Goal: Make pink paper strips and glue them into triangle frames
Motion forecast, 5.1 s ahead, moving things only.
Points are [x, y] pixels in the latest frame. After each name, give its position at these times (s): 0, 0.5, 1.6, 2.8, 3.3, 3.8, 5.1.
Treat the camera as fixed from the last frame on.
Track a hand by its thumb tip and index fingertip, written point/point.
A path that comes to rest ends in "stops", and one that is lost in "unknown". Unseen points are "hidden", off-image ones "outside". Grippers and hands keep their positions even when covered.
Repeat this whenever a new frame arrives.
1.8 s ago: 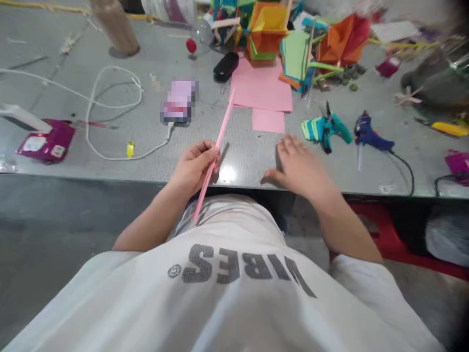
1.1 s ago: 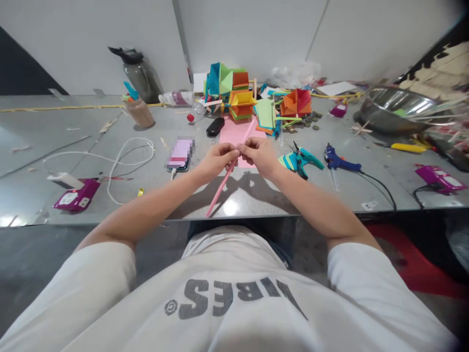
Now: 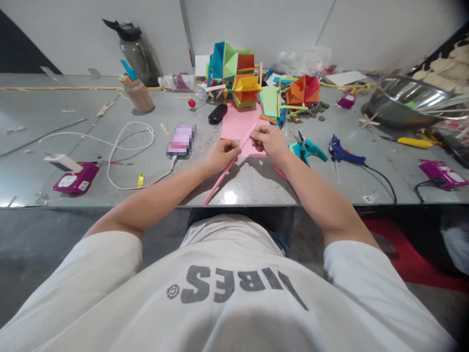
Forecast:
folded pink paper strip: [232, 162] [231, 160] [229, 164] [231, 163] [228, 166] [256, 138] [258, 130]
right hand: [243, 132]/[253, 139] [263, 116]/[271, 129] [252, 134]/[262, 135] [245, 130]/[253, 138] [247, 127]/[255, 130] [273, 113]/[278, 116] [252, 127]/[263, 131]

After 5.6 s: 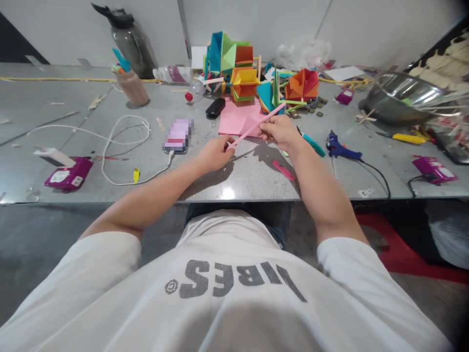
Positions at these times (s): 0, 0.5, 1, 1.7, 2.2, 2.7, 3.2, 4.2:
right hand: [254, 125]/[260, 128] [258, 121]/[265, 125] [252, 120]/[263, 123] [252, 114]/[260, 121] [257, 105]/[264, 120] [253, 115]/[263, 124] [257, 123]/[265, 124] [260, 127]/[274, 127]

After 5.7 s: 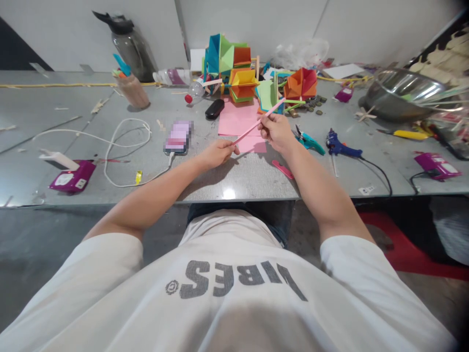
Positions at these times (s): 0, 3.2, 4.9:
folded pink paper strip: [258, 122] [244, 103] [239, 115]
blue hot glue gun: [340, 147] [262, 116] hidden
left hand: [234, 148]/[238, 155] [221, 134]/[226, 142] [223, 136]/[227, 143]
right hand: [254, 111]/[260, 120] [259, 117]/[258, 130] unknown

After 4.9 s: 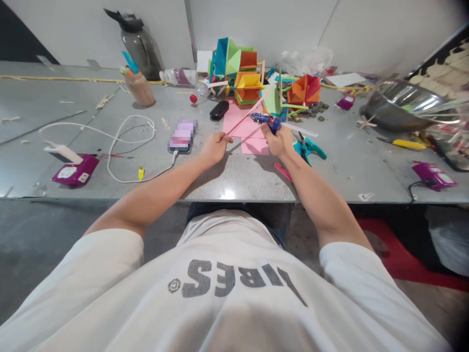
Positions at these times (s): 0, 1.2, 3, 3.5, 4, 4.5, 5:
folded pink paper strip: [244, 117] [247, 116] hidden [244, 119] [245, 106] [243, 100] [271, 141]
blue hot glue gun: hidden [261, 128] [254, 137] [255, 135] [288, 107] [352, 139] [346, 155]

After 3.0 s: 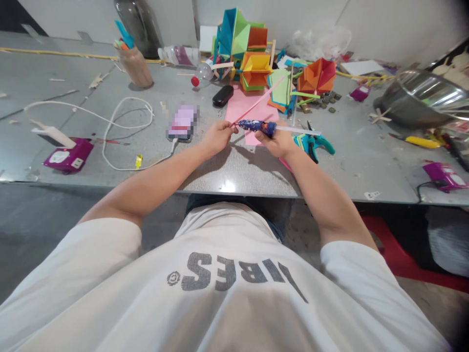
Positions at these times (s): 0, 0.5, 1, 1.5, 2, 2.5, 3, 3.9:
folded pink paper strip: hidden [250, 106] [252, 91] [250, 83] [278, 132] [241, 175] [241, 183] [241, 187]
blue hot glue gun: [260, 127] [261, 125] [300, 93] [366, 133] [359, 151] stops
right hand: [253, 133]/[258, 139] [254, 130]/[260, 134] [291, 99]/[290, 118] [357, 140]/[366, 138] [392, 128]/[390, 132] [266, 177]/[259, 182] [265, 187]/[259, 188] [242, 202]/[236, 188]

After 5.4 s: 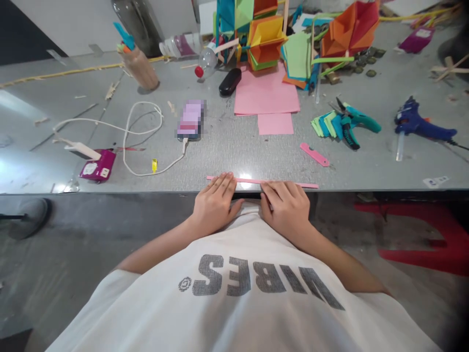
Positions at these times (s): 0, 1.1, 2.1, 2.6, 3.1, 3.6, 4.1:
folded pink paper strip: [259, 182] [240, 116] [249, 141] [248, 142] [244, 136] [242, 137] [239, 137]
blue hot glue gun: [420, 122] [420, 122] outside outside [342, 23] [301, 92] [303, 94]
left hand: [243, 200]/[239, 180] [248, 144]/[247, 135] [255, 128]/[259, 136] [253, 129]/[256, 136] [249, 124]/[251, 133] [251, 126]/[251, 135] [250, 129]/[251, 137]
right hand: [266, 195]/[261, 185] [286, 153]/[291, 158] unknown

